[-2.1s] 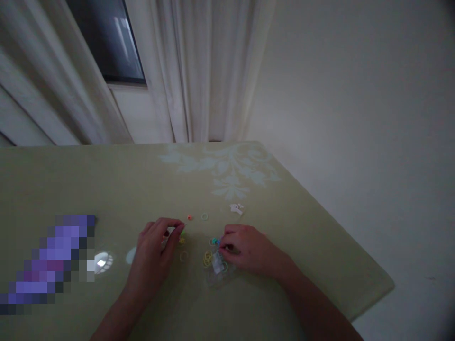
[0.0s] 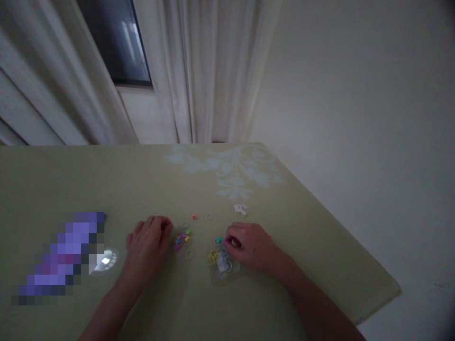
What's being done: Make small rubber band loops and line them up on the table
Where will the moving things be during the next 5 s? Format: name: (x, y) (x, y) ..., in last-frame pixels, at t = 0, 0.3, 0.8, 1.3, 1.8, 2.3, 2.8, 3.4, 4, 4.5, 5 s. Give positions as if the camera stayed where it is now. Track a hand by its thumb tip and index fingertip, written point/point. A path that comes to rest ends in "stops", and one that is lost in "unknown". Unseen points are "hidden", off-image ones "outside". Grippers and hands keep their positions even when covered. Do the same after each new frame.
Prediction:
left hand: (169, 225)/(170, 229) (205, 241)/(206, 247) (179, 224)/(182, 221) (180, 225)/(182, 225) (211, 246)/(212, 245) (179, 229)/(182, 228) (183, 230)/(184, 231) (175, 232)/(175, 229) (172, 226)/(177, 224) (175, 223)/(176, 222) (212, 243)/(212, 241)
right hand: (225, 245)/(230, 248) (215, 248)/(214, 244) (237, 261)/(233, 265) (234, 263)/(235, 270) (217, 247)/(215, 243) (226, 248)/(225, 249) (225, 248)/(227, 251) (224, 242)/(225, 243) (222, 244)/(224, 244) (221, 244)/(223, 245) (215, 244)/(213, 243)

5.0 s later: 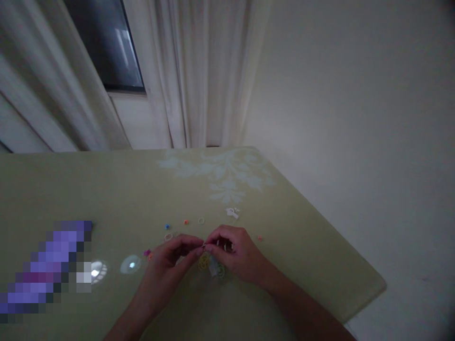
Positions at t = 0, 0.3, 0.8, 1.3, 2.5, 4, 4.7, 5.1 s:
left hand: (202, 248)/(203, 246) (177, 235)/(177, 231) (169, 240)/(165, 247) (164, 238)/(165, 242) (191, 241)/(190, 241) (167, 237)/(169, 239) (169, 233)/(169, 235) (174, 233)/(173, 236)
right hand: (205, 249)/(204, 249) (211, 250)/(211, 249) (207, 271)/(206, 267) (209, 272)/(209, 271) (205, 253)/(203, 243) (222, 250)/(222, 250) (214, 272)/(213, 274) (210, 277)/(213, 277)

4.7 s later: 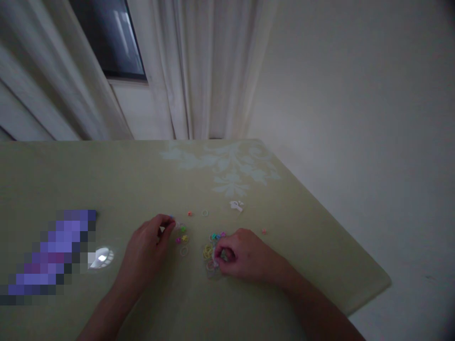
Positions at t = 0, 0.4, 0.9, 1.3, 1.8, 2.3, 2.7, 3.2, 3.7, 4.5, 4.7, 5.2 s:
pink rubber band: hidden hidden (211, 260) (209, 247) (210, 240) (210, 239) (209, 239) (210, 239) (211, 242) (209, 243) (208, 244) (214, 244)
pale yellow rubber band: (173, 222) (177, 223) (181, 226) (204, 240) (207, 241) (209, 241) (208, 242) (208, 244) (210, 248) hidden hidden hidden
left hand: (173, 224)/(173, 226) (177, 224)/(177, 226) (181, 225)/(180, 226) (201, 236)/(200, 240) (203, 238)/(203, 244) (202, 239)/(206, 243) (200, 238)/(202, 246) (202, 238)/(203, 248) (205, 243)/(206, 249) (208, 246)/(209, 249) (209, 248)/(210, 247) (207, 249)/(214, 245)
right hand: (217, 263)/(217, 264) (214, 268)/(216, 268) (212, 268)/(214, 269) (208, 251)/(208, 244) (211, 244)/(209, 247) (211, 240)/(211, 245) (212, 241)/(211, 246) (214, 242)/(213, 245) (214, 243)/(213, 245) (214, 244)/(212, 250) stops

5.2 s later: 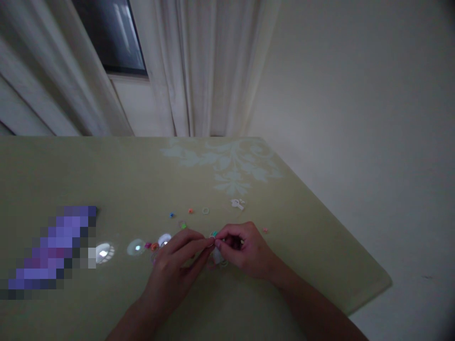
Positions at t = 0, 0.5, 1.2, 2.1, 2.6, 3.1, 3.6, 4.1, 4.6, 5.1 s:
pale yellow rubber band: hidden hidden hidden hidden hidden (213, 240) (215, 243) (217, 244) (220, 244) (222, 245)
left hand: (208, 247)/(215, 243) (207, 246)/(212, 245) (206, 246)/(210, 247) (208, 248)/(213, 247) (211, 247)/(212, 252) (215, 243)/(215, 243) (214, 245)/(215, 245) (215, 245)/(216, 250) (214, 245)/(213, 249) (213, 245)/(212, 250)
right hand: (215, 245)/(212, 249) (216, 245)/(213, 247) (215, 246)/(211, 247) (212, 248)/(216, 247) (214, 250)/(218, 248) (213, 251)/(210, 227) (217, 246)/(210, 240) (220, 244)/(220, 244) (224, 244)/(226, 245) (226, 245)/(228, 246)

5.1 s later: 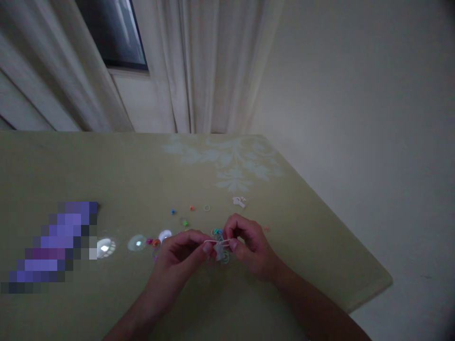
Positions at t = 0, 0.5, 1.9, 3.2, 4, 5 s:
pink rubber band: (211, 242) (211, 242) (214, 240) (214, 261) stops
left hand: (215, 243)/(214, 247) (215, 243)/(214, 247) (216, 243)/(216, 249) (182, 244)/(184, 249) (185, 240)/(188, 249) (173, 222)/(175, 223)
right hand: (228, 243)/(230, 244) (225, 244)/(229, 244) (219, 248)/(221, 238) (214, 263)/(220, 264) (214, 265)/(216, 266) (214, 264)/(214, 264)

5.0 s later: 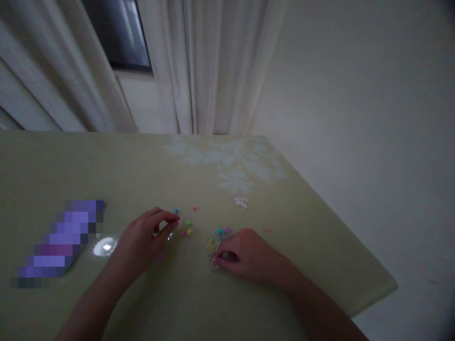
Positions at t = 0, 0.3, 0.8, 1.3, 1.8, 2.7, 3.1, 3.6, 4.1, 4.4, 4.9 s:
pale green rubber band: hidden hidden hidden hidden hidden (228, 223) (228, 226) (227, 225) (215, 231) (216, 231) (216, 244)
left hand: (176, 222)/(178, 223) (187, 233)/(186, 233) (187, 229)/(188, 236) (190, 228)/(196, 227) (190, 229)/(192, 231) (198, 228)/(200, 233) (205, 229)/(204, 235) (203, 226)/(204, 231) (215, 230)/(214, 237) (218, 232)/(216, 233) (199, 221)/(196, 219)
right hand: (216, 264)/(216, 264) (215, 262)/(216, 262) (218, 251)/(220, 254) (223, 227)/(218, 223) (223, 226)/(221, 226) (227, 222)/(226, 222) (227, 221)/(228, 222) (228, 220)/(229, 222) (218, 230)/(220, 232) (219, 232)/(220, 233) (217, 244)/(217, 244)

